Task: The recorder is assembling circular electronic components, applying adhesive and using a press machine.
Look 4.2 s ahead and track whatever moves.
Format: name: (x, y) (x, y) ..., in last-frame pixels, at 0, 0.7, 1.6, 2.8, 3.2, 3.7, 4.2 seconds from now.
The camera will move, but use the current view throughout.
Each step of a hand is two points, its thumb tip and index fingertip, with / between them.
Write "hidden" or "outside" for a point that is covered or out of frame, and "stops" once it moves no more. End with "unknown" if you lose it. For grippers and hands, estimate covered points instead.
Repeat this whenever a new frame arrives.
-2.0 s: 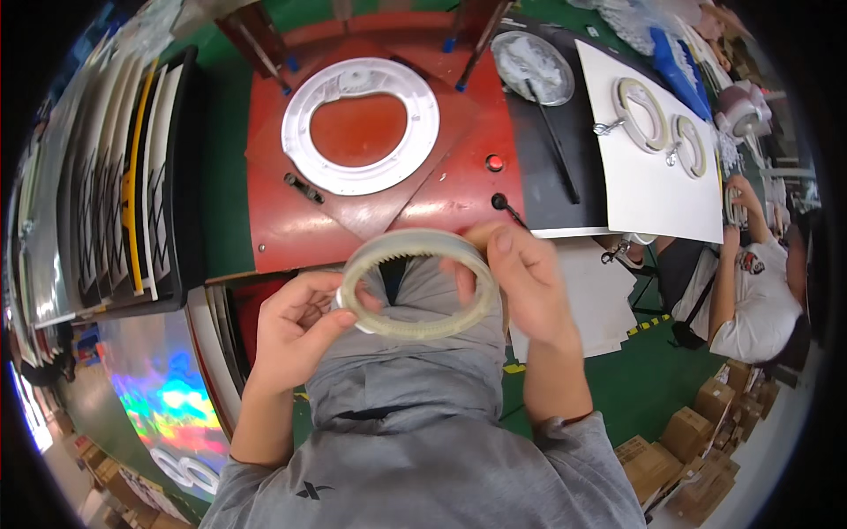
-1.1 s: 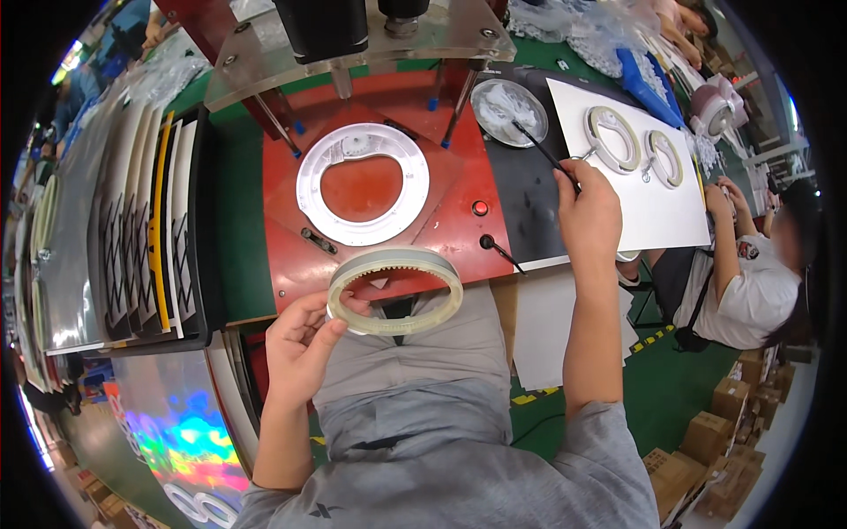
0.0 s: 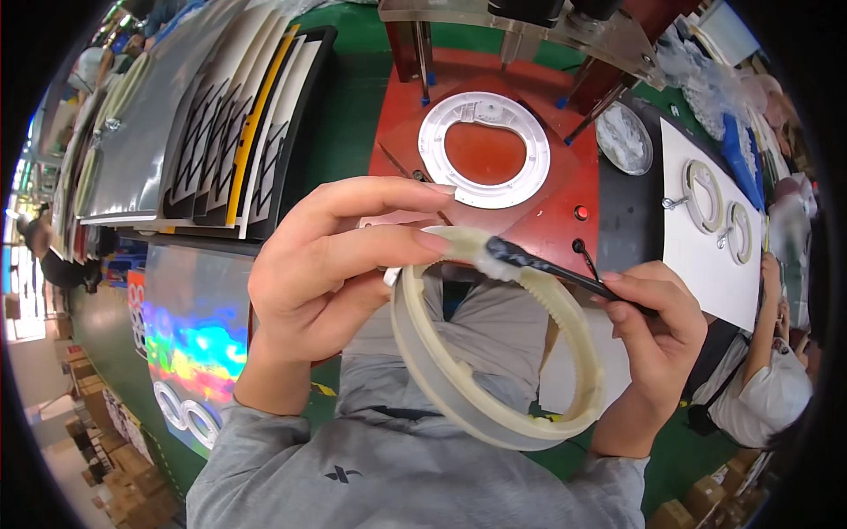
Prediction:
translucent toothed gear ring: (496, 337) (497, 359) (432, 290) (435, 292) stops
black applicator brush: (566, 275) (584, 369) (628, 191) (647, 178) (660, 162) (654, 152) (671, 156)
left hand: (410, 280)/(430, 243) (436, 347)/(463, 330) (356, 276)/(364, 245) (361, 288)/(377, 256) (366, 284)/(380, 253) stops
right hand: (609, 305)/(611, 274) (632, 394)/(636, 361) (632, 220)/(638, 206) (670, 212)/(661, 188) (670, 185)/(668, 171) (664, 170)/(660, 155) (681, 175)/(675, 158)

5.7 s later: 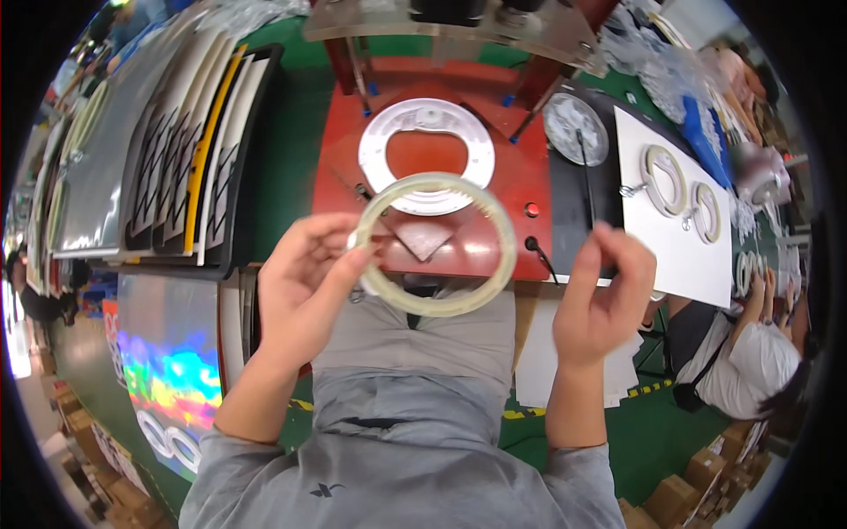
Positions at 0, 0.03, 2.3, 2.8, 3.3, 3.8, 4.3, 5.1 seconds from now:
translucent toothed gear ring: (435, 245) (440, 241) (443, 127) (448, 123) (429, 123) (442, 131) (442, 131) (436, 126)
left hand: (357, 259)/(353, 224) (366, 250)/(358, 216) (485, 170)/(442, 128) (481, 164)/(438, 123) (372, 158)/(369, 129) (329, 199)/(324, 174) (326, 198)/(323, 171) (415, 193)/(418, 180)
right hand: (564, 244)/(585, 223) (539, 261)/(562, 239) unknown

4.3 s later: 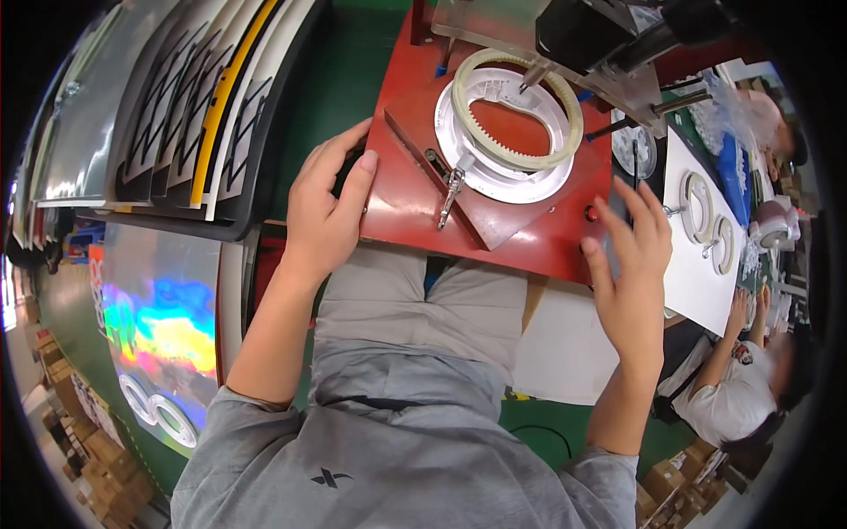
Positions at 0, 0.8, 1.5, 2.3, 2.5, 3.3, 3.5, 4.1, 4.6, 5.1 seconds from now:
translucent toothed gear ring: (516, 110) (511, 103) (510, 105) (522, 107) (521, 114) (516, 127) (518, 125) (507, 137) (504, 130) (502, 128)
left hand: (372, 155)/(370, 124) (485, 172)/(495, 160) (457, 167)/(458, 156) (448, 204)/(473, 164) (440, 199)/(466, 164) (472, 116)/(460, 90) (467, 113)/(474, 90) (463, 110)/(478, 100) stops
right hand: (590, 240)/(603, 202) (546, 169)/(541, 150) (527, 168)/(521, 144) (533, 173)/(531, 150) (523, 181)/(518, 156) (506, 187)/(502, 164) (510, 187)/(501, 161) (514, 123)/(549, 86) (499, 114)/(548, 75) (498, 122)/(553, 83)

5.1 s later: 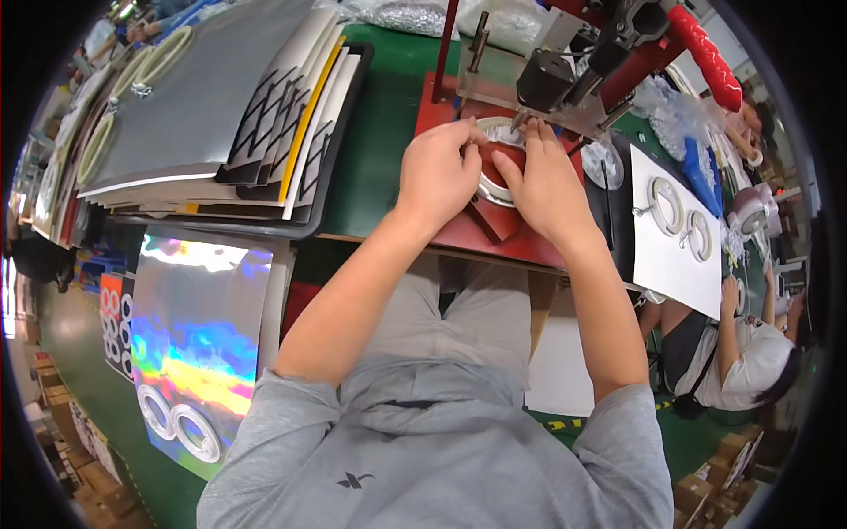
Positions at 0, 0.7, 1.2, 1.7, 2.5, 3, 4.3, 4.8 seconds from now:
translucent toothed gear ring: (500, 159) (503, 156) (505, 158) (521, 207) (695, 295) hidden hidden hidden
white plastic ring housing: (500, 163) (505, 156) (507, 159) (518, 204) (694, 296) hidden hidden hidden
white plastic ring housing: (196, 432) (196, 432) (196, 432) (196, 432) (196, 432) (196, 432) (386, 245) (505, 154)
left hand: (475, 142)/(481, 134) (478, 140)/(465, 118) (477, 143)/(453, 127) (496, 270)/(492, 227) (547, 331)/(553, 327) (445, 286)/(441, 291) (323, 262)/(328, 227) (482, 209)/(494, 168)
right hand: (498, 152)/(535, 118) (563, 158)/(576, 127) unknown

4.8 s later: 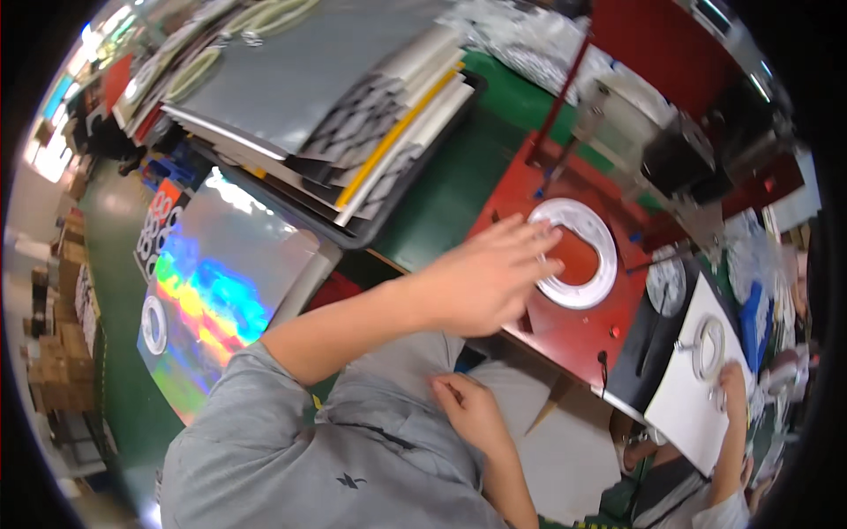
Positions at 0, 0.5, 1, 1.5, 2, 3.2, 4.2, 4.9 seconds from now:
black applicator brush: (652, 331) (652, 331) (652, 331) (652, 331) (652, 331) (656, 320) (653, 382) (556, 355)
translucent toothed gear ring: (275, 13) (275, 13) (331, 25) (446, 316) (509, 377) (517, 354) (542, 386) (525, 398)
left hand: (528, 297)/(556, 261) (346, 32)/(346, 6) (301, 33)/(295, 31) (393, 227)/(426, 201) (437, 373)/(463, 337) (463, 349)/(479, 322) (491, 323)/(524, 305) (475, 341)/(504, 316)
right hand: (436, 385)/(433, 381) (428, 383)/(424, 380) (428, 386)/(424, 383) (457, 408)/(468, 302) (519, 391)/(535, 380) (662, 339)/(663, 334) (649, 410)/(644, 389) (600, 405)/(612, 378)

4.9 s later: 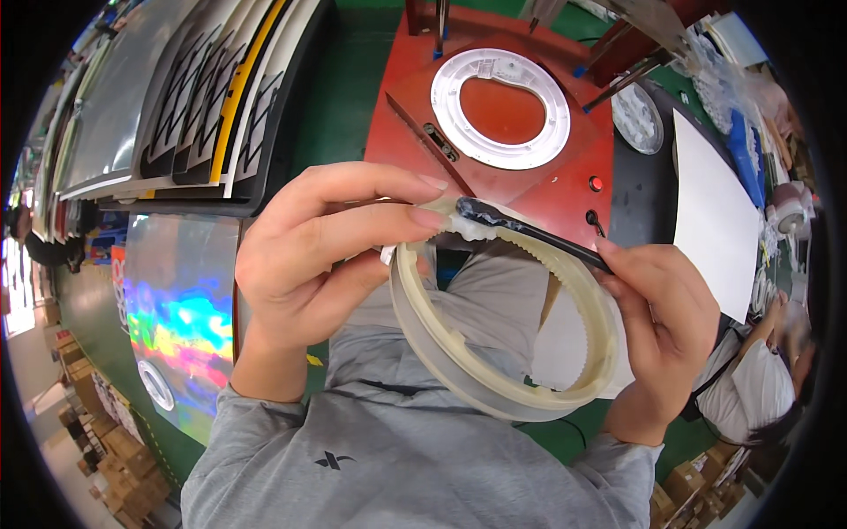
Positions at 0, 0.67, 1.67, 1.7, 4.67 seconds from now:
black applicator brush: (536, 234) (632, 359) (646, 178) stops
translucent toothed gear ring: (503, 311) (515, 334) (460, 253) (458, 251) (519, 87)
left hand: (409, 262)/(424, 217) (466, 323)/(487, 296) (384, 224)/(398, 195) (385, 222)/(392, 191) (506, 119)/(508, 80)
right hand: (610, 286)/(614, 249) (659, 377)/(668, 331) (642, 208)/(648, 193) (642, 209)/(649, 195) unknown

